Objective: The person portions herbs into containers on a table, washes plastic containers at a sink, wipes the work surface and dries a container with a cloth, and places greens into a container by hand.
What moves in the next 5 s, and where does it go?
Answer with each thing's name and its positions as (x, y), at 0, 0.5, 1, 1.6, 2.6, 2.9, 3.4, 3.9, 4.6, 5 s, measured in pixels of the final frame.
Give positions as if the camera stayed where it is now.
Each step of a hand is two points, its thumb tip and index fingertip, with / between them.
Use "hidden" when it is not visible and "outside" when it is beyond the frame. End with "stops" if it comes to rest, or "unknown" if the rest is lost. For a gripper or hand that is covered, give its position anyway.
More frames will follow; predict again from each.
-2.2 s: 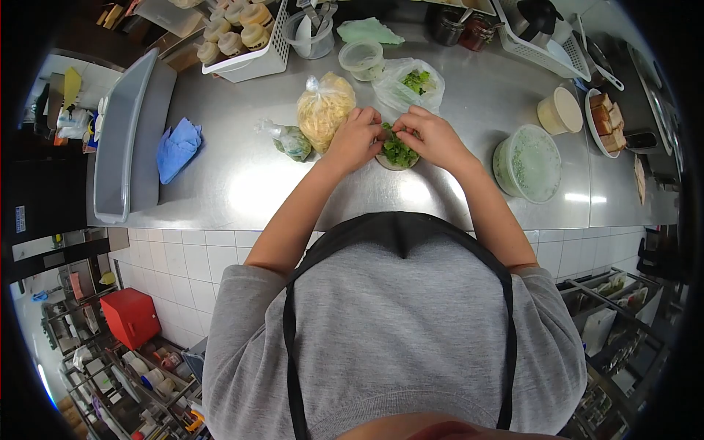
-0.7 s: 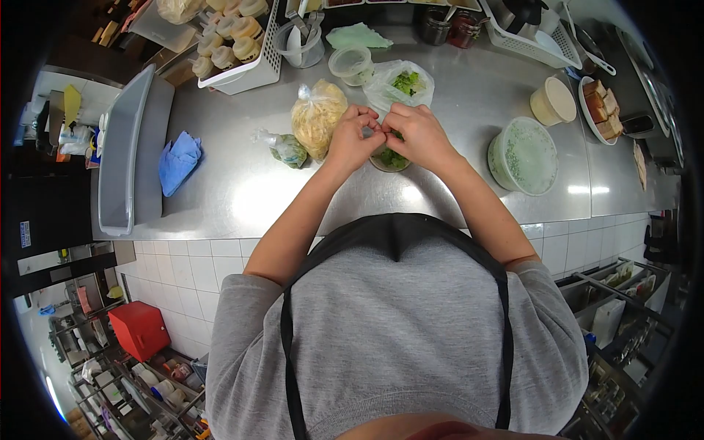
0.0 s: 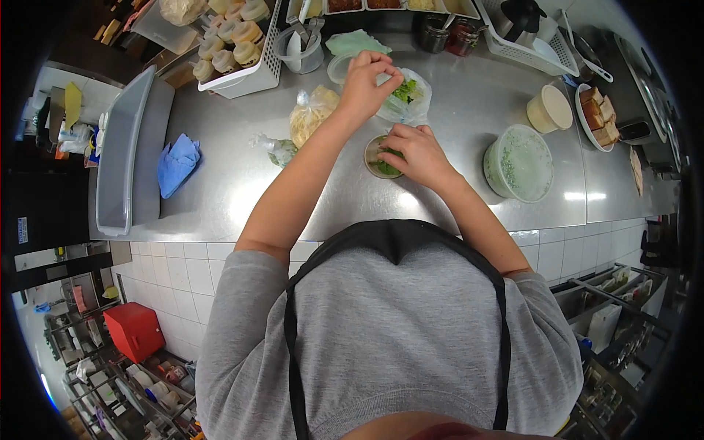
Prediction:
small paper cup of green herbs: (384, 158) (384, 158) (384, 158) (384, 158) (388, 157) (384, 157) (380, 151) (381, 152) (277, 103) (268, 100)
left hand: (399, 79)/(394, 74) (405, 57)/(406, 61) (401, 68)/(388, 66) (262, 146)/(248, 132) (395, 188)/(362, 120) (392, 185)/(355, 121) (389, 175)/(348, 122) (387, 177)/(353, 124) (301, 115)/(230, 95) (290, 107)/(230, 89)
right hand: (387, 159)/(385, 151) (429, 116)/(429, 112) (436, 84)/(440, 86) (418, 97)/(408, 80) (403, 143)/(400, 126) (390, 144)/(384, 126) (401, 136)/(399, 119) (410, 135)/(410, 117) (426, 147)/(434, 129) (425, 148)/(435, 129)

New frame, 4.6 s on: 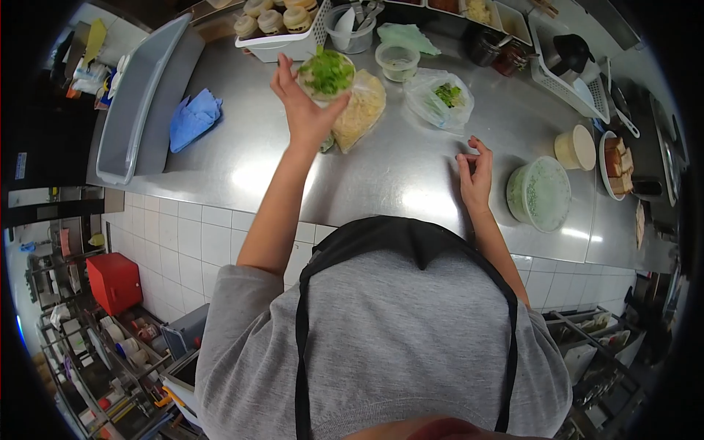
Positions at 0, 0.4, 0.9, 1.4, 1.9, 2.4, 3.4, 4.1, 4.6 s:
small paper cup of green herbs: (326, 76) (310, 72) (312, 78) stops
open plastic bag with leafy greens: (439, 100) (439, 100) (439, 100) (439, 100) (439, 100) (439, 100) (450, 114) (397, 205) (246, 271)
small clear plastic container: (397, 60) (397, 60) (397, 60) (397, 60) (397, 60) (397, 60) (410, 62) (326, 174) (177, 293)
small knotted bag of herbs: (327, 143) (327, 143) (327, 143) (331, 156) (359, 158) (310, 137) stops
left hand: (349, 95)/(280, 55) (332, 84)/(275, 51) (312, 133)/(275, 90) (327, 138)/(331, 105) (357, 136)/(364, 118) (336, 127)/(295, 88) (398, 82)/(409, 44) (333, 196)/(319, 157) (205, 292)/(179, 286)
right hand: (460, 156)/(472, 140) (459, 157)/(473, 141) (458, 157)/(469, 141) (450, 156)/(452, 139) (483, 151)/(481, 142) (475, 136)/(488, 122) (477, 121)/(478, 112) (426, 193)/(407, 175) (250, 260)/(232, 251)

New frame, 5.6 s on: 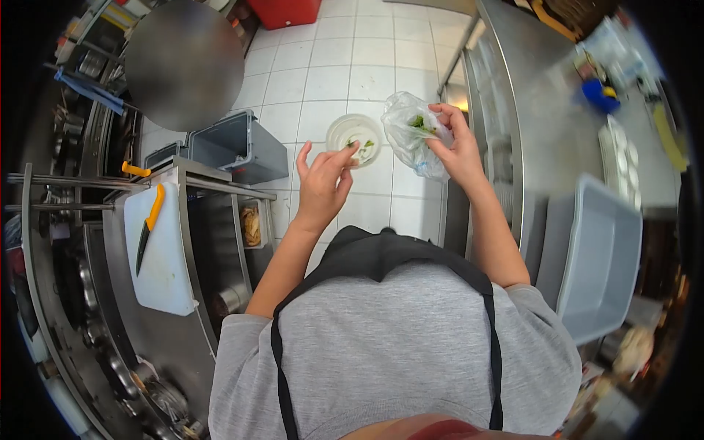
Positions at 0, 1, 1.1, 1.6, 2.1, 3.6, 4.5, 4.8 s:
open plastic bag with leafy greens: (416, 133) outside outside outside outside hidden hidden hidden
small clear plastic container: (354, 141) outside outside outside outside outside outside outside
left hand: (346, 171)/(360, 145) outside outside outside outside outside outside outside
right hand: (430, 141)/(432, 110) outside outside outside outside outside stops

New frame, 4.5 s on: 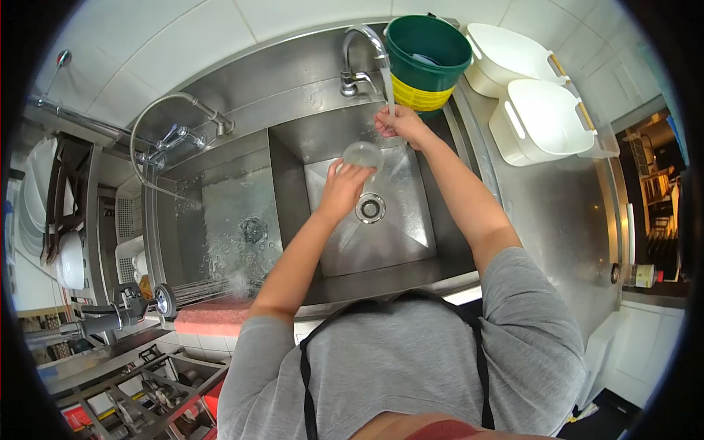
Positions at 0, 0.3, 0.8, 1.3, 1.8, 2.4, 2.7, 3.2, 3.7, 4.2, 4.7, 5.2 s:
small clear plastic container: (363, 161) (389, 135) (390, 146) (382, 147) (391, 132) (402, 133) (396, 134) (384, 183) (381, 202) (390, 184) (394, 173) (393, 174)
blue and green sponge: (424, 59) (424, 59) (424, 59) (424, 59) (424, 59) (437, 39) (445, 27) (397, 183) (380, 213) (388, 189) (390, 182) (398, 183)
left hand: (361, 180)/(372, 170) (382, 157)/(392, 152) (384, 150)/(388, 135) (374, 129)/(354, 128) (379, 121)/(390, 124) (398, 117)/(389, 121) (383, 112)/(385, 124) (376, 160)/(393, 170) (381, 183)/(387, 194) (390, 162)/(392, 170) (392, 150)/(384, 144) (387, 145)/(390, 141)
right hand: (376, 114)/(375, 119) (390, 116)/(387, 116) (385, 145)/(381, 133) (380, 151)/(383, 145) (415, 38)/(417, 32) (425, 69)/(416, 57) (447, 15)/(457, 6) (398, 191)/(404, 171) (375, 238)/(378, 208) (380, 193)/(387, 182) (389, 173)/(395, 166) (391, 179)/(395, 167)

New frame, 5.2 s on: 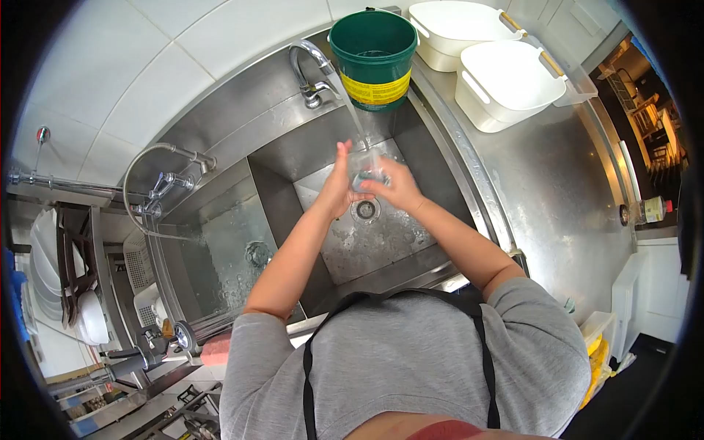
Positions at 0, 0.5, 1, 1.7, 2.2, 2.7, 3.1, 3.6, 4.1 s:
small clear plastic container: (365, 172) (344, 163) (386, 174) (390, 173) (384, 173) (360, 162) (350, 179) (355, 184) (360, 190)
blue and green sponge: (371, 179) (390, 166) (377, 146) (388, 173) (396, 192) (386, 155) (368, 157) (364, 172) (366, 154)
left hand: (350, 146)/(356, 141) (351, 165)/(338, 145) (386, 172)/(377, 151) (389, 195)/(392, 160) (387, 200)/(397, 182) (354, 170)/(340, 159) (350, 176)/(351, 177) (335, 168)/(347, 167) (332, 172)/(351, 168)
right hand: (363, 177)/(365, 165) (402, 136)/(390, 148) (390, 144)/(370, 152) (388, 136)/(371, 155) (374, 153)/(360, 167) (374, 163)/(395, 146) (367, 164)/(367, 142) (352, 171)/(362, 161) (363, 147)/(361, 151)

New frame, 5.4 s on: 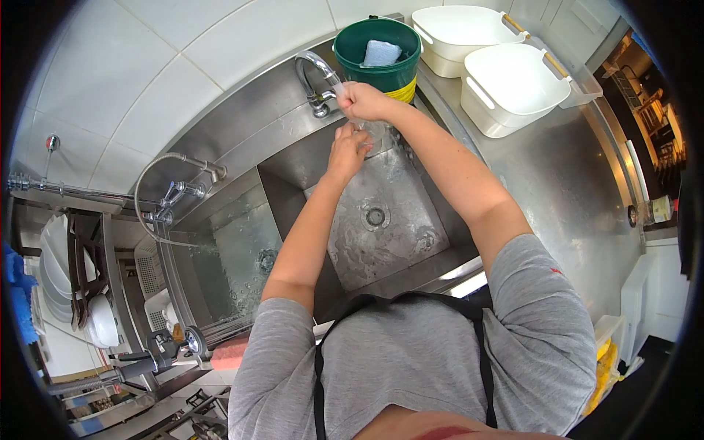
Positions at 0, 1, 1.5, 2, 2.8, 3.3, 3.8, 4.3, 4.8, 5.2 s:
small clear plastic container: (374, 136) (369, 138) (361, 135) (367, 156) (368, 138) (374, 131) (360, 136) (356, 140) (366, 140) (368, 139)
left hand: (371, 144)/(364, 136) (357, 130)/(362, 131) (358, 146)/(358, 138) (342, 178)/(329, 154) (351, 126)/(369, 131) (379, 165)/(333, 124) (363, 176)/(314, 140) (372, 161)/(341, 124) (375, 164)/(348, 129) (375, 159)/(347, 126)
right hand: (336, 107)/(339, 104) (320, 99)/(327, 108) (360, 144)/(365, 135) (378, 167)/(375, 161) (320, 110)/(334, 115) (371, 152)/(372, 145) (373, 153)/(370, 148) (366, 152)/(365, 145) (332, 103)/(343, 112) (325, 104)/(339, 116)

